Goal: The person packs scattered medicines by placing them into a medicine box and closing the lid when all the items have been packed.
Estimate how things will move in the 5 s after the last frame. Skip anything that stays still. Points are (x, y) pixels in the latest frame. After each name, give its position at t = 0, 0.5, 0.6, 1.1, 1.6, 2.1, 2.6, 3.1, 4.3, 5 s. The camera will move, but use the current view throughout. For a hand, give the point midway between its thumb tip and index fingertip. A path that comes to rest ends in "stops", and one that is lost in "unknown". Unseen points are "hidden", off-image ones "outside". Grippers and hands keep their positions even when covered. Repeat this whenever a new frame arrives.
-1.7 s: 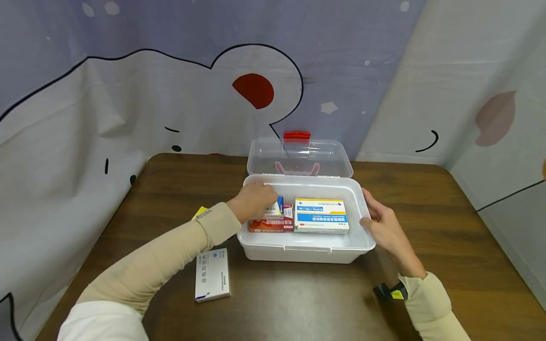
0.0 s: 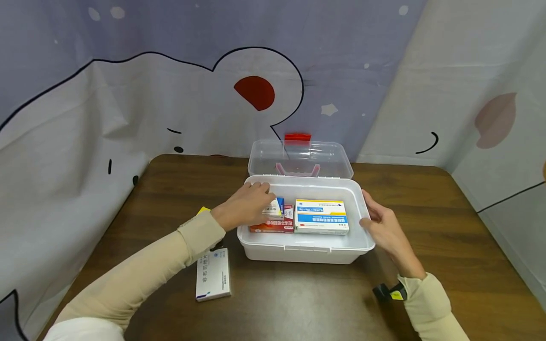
yellow and white medicine carton: (203, 212) (203, 212) (203, 212) (203, 212) (203, 212) (204, 227) (203, 226) (200, 223) (207, 213) (247, 209)
left hand: (272, 208) (260, 197) (254, 197) (216, 208) (198, 222) (199, 227) (199, 230) (196, 227) (204, 217) (242, 213)

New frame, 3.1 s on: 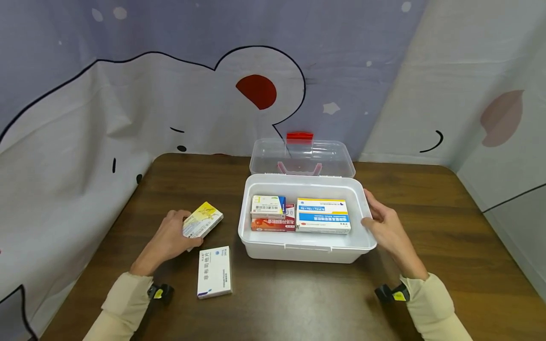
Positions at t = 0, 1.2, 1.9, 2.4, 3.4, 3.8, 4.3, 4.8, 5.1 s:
yellow and white medicine carton: (202, 222) (207, 211) (246, 208) (277, 216) (279, 231) (278, 233) (280, 234) stops
left hand: (198, 225) (205, 215) (242, 212) (273, 217) (275, 226) (275, 226) (274, 229) (274, 234) (274, 235)

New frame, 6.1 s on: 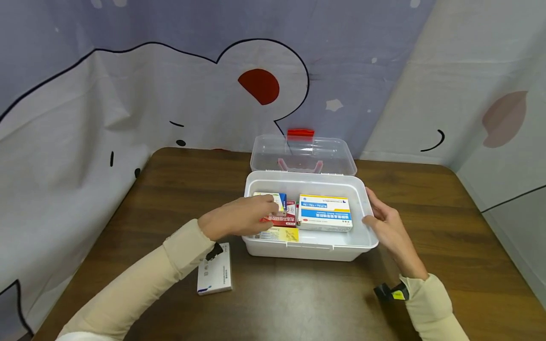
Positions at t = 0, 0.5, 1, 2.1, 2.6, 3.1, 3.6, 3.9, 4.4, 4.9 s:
white medicine carton with round blue logo: (214, 269) (214, 269) (214, 269) (220, 266) (219, 260) (219, 259) (219, 255) (220, 254) (218, 246) (217, 224)
left hand: (275, 221) (239, 208) (217, 239) (217, 257) (222, 256) (216, 259) (218, 254) (217, 251) (216, 247) (214, 225)

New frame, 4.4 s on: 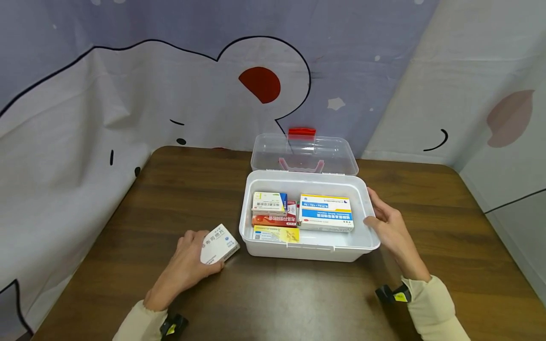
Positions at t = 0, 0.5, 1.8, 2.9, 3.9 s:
white medicine carton with round blue logo: (218, 246) (217, 225) (259, 195) (319, 220) (331, 217)
left hand: (216, 246) (214, 225) (256, 197) (314, 220) (328, 218)

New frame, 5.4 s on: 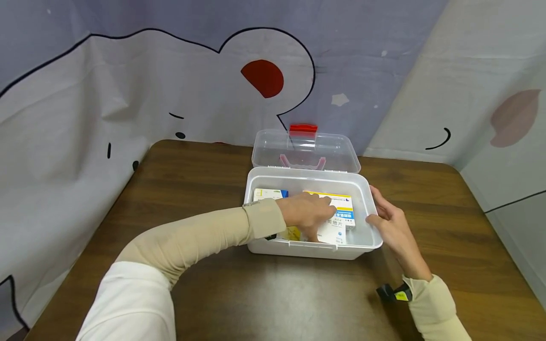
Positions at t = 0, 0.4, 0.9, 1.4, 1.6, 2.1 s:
white medicine carton with round blue logo: (328, 230) (326, 231) (322, 232) (314, 232) (312, 232) hidden
left hand: (323, 230) (317, 231) (309, 233) (300, 232) (299, 232) unknown

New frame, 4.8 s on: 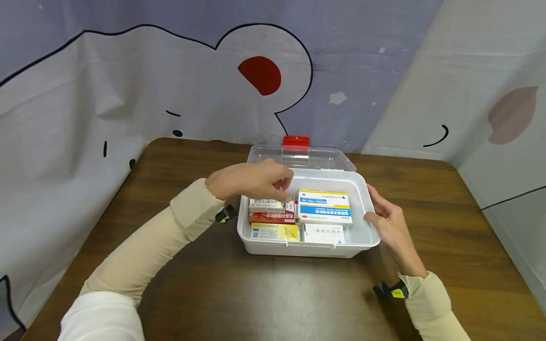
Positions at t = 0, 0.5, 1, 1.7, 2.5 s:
left hand: (285, 199) (243, 192) (249, 199) (248, 195) unknown

